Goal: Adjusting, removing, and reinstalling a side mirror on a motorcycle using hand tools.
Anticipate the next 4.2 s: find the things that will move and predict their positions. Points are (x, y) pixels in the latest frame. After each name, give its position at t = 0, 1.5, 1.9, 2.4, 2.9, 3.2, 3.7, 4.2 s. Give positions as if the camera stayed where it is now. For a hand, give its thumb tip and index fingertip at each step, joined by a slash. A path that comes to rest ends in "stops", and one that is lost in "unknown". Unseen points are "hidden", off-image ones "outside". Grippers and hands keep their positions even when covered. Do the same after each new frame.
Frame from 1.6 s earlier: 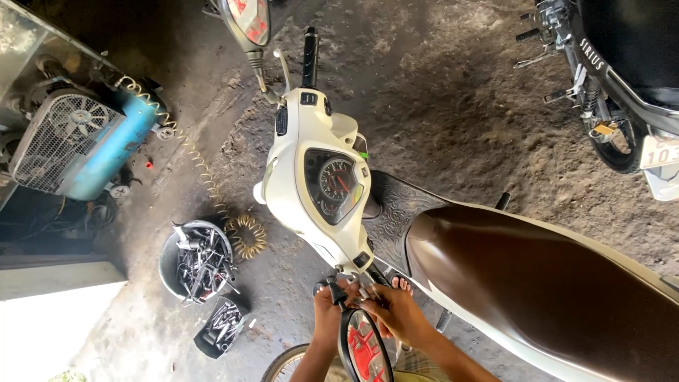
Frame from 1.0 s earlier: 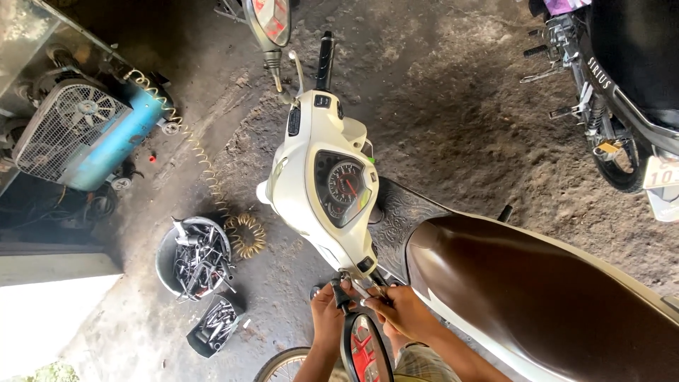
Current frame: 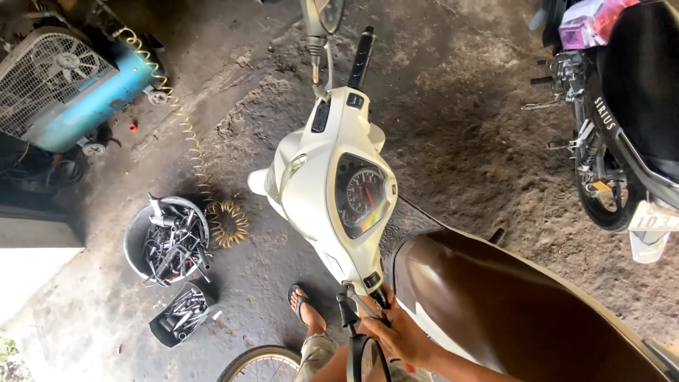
black side mirror: (367, 361) (358, 375) (349, 378) (278, 360) (269, 336) (283, 357) (302, 380) (286, 368)
silver combination wrench: (364, 306) hidden (445, 315) (507, 306) (476, 303) (372, 322) (360, 318) (356, 314)
red-handled screwdriver: (407, 366) hidden (450, 339) (506, 332) (482, 327) hidden hidden hidden
left hand: (377, 340)/(377, 335) (350, 341)/(330, 323) (352, 320)/(333, 304) (324, 331)/(332, 300) (330, 315)/(326, 288) (336, 322)/(329, 292) (345, 332)/(326, 296) (326, 324)/(330, 312)

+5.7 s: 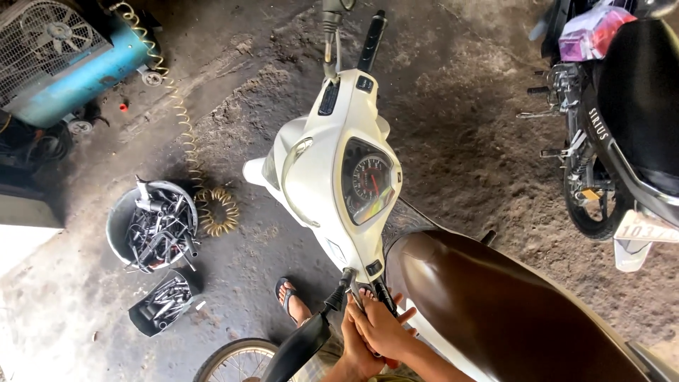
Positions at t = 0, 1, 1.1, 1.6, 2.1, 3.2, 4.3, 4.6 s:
black side mirror: (295, 351) (295, 351) (295, 351) (295, 351) (300, 353) (388, 340) stops
silver combination wrench: (358, 299) (338, 296) (337, 295) (346, 297) (333, 297) (317, 275) stops
white scooter handlebar with speedometer: (355, 180) (360, 178) (366, 178) (394, 179) (412, 187) stops
left hand: (348, 292)/(383, 289) (348, 294)/(379, 288) (347, 292)/(382, 288) (340, 298)/(357, 292) (319, 296)/(317, 290) (324, 276)/(327, 268) (299, 257)/(296, 273) (294, 256)/(292, 276)
right hand: (351, 303)/(354, 309) (365, 319)/(390, 299) (380, 327)/(394, 301) (374, 324)/(358, 311) (334, 309)/(326, 318) (300, 284)/(289, 287) (303, 261)/(294, 274) (304, 259)/(295, 273)

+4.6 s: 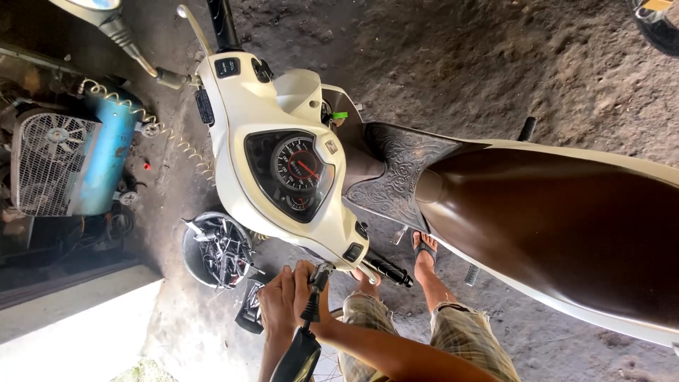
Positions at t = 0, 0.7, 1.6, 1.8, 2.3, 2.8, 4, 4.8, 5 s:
black side mirror: (296, 359) (296, 359) (296, 359) (296, 359) (296, 359) (296, 359) (357, 365) (282, 363) outside
silver combination wrench: (316, 273) (312, 277) (323, 281) (326, 280) (319, 288) (312, 292) (352, 301) (385, 248) (405, 229)
left hand: (286, 266)/(297, 284) (285, 269)/(296, 270) (266, 258)/(314, 251) (270, 258)/(315, 250) (269, 253)/(312, 258) (260, 259)/(285, 251) (313, 300)/(317, 283) (351, 291)/(338, 264) (354, 291)/(345, 260)
right hand: (298, 264)/(295, 280) (300, 270)/(293, 283) (305, 275)/(301, 298) (305, 279)/(302, 298) (307, 279)/(305, 296) (305, 280)/(306, 301) (349, 314)/(353, 315) (389, 235)/(391, 241) (394, 228)/(393, 241)

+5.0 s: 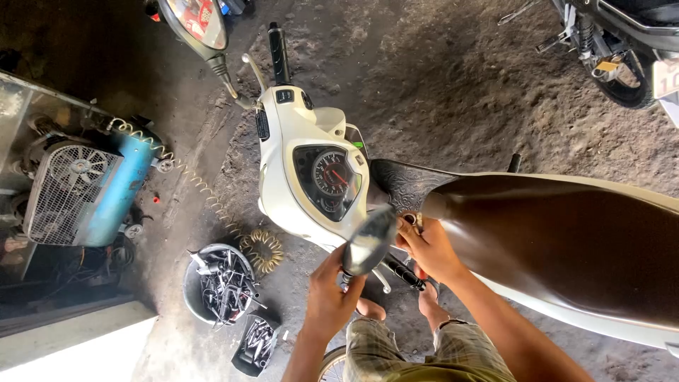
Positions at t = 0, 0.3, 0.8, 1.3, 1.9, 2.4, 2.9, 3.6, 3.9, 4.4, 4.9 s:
black side mirror: (370, 241) (387, 348) (334, 349) (313, 219) (303, 338) (363, 230) (298, 231) (386, 338) (325, 226) (397, 341) (287, 243)
silver combination wrench: (404, 224) (378, 241) (374, 239) stops
red-handled screwdriver: (421, 265) (417, 263) (410, 260) (403, 257) hidden hidden hidden hidden hidden (401, 257) (399, 255)
left hand: (363, 275)/(355, 248) (372, 317)/(380, 302) (325, 314)/(337, 309) (228, 288)/(267, 247) (311, 359)/(317, 344) (347, 274)/(334, 238) (321, 248)/(281, 218) (360, 348)/(351, 315) (369, 274)/(357, 244) (385, 361)/(346, 343) (346, 288)/(329, 248)
right hand: (395, 223)/(394, 236) (389, 217)/(385, 234) (385, 211)/(380, 227) (387, 208)/(382, 226) (386, 210)/(381, 228) (383, 210)/(378, 226) (383, 210)/(380, 227) (382, 209)/(380, 226) (379, 213)/(378, 224) (380, 208)/(379, 225) (377, 207)/(379, 225)

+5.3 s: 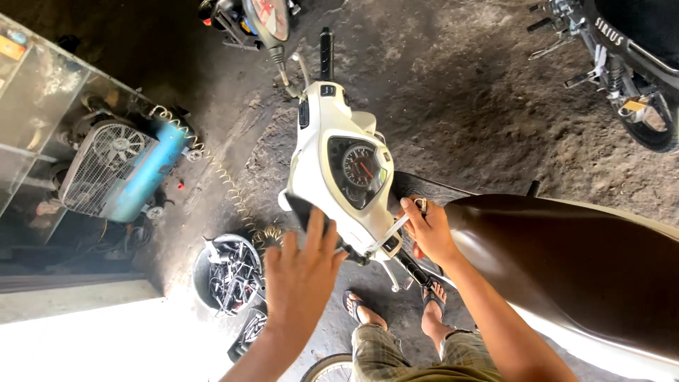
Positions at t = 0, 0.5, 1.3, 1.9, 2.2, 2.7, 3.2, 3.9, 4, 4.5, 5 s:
black side mirror: (311, 220) (311, 239) (283, 297) (283, 297) (283, 297) (283, 297) (336, 295) (411, 293) (410, 271) (410, 271) (334, 225)
silver combination wrench: (394, 228) (386, 229) (352, 227) (343, 225) (330, 219) (325, 240) (324, 277) (381, 285) (385, 278) (412, 307) (424, 237)
red-handled screwdriver: (418, 248) hidden hidden hidden (386, 218) hidden hidden hidden hidden hidden (446, 276)
left hand: (346, 258)/(333, 222) (341, 261)/(314, 238) (321, 271)/(323, 258) (348, 230)/(338, 217) (340, 227)/(339, 227) (328, 235)/(316, 235) (314, 294)/(311, 295) (387, 322)/(389, 313) (398, 320)/(399, 310) (413, 306)/(420, 288) (387, 255)/(389, 246)
right hand: (404, 202)/(403, 220) (394, 198)/(394, 215) (333, 201)/(352, 203) (330, 211)/(344, 205) (326, 220)/(333, 206) (375, 308)/(369, 306) unknown

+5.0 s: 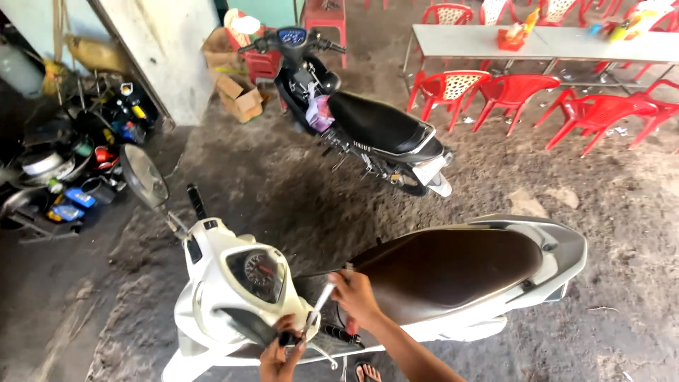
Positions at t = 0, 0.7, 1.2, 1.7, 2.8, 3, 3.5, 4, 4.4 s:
black side mirror: (247, 325) outside outside outside (371, 287) stops
silver combination wrench: (320, 302) (256, 337) (261, 330) (276, 356) (300, 365) hidden hidden hidden outside
red-handled screwdriver: (351, 320) hidden hidden hidden (487, 291) (529, 259) (545, 245) (529, 246) hidden
left hand: (301, 341)/(298, 332) (310, 348)/(304, 335) (273, 349)/(267, 332) (257, 374)/(265, 378) outside unknown
right hand: (330, 278)/(329, 288) (225, 344)/(225, 333) outside (363, 376)/(352, 363) (498, 282)/(482, 289) (518, 263)/(517, 262) (559, 257)/(552, 253) (535, 287)/(537, 285) outside

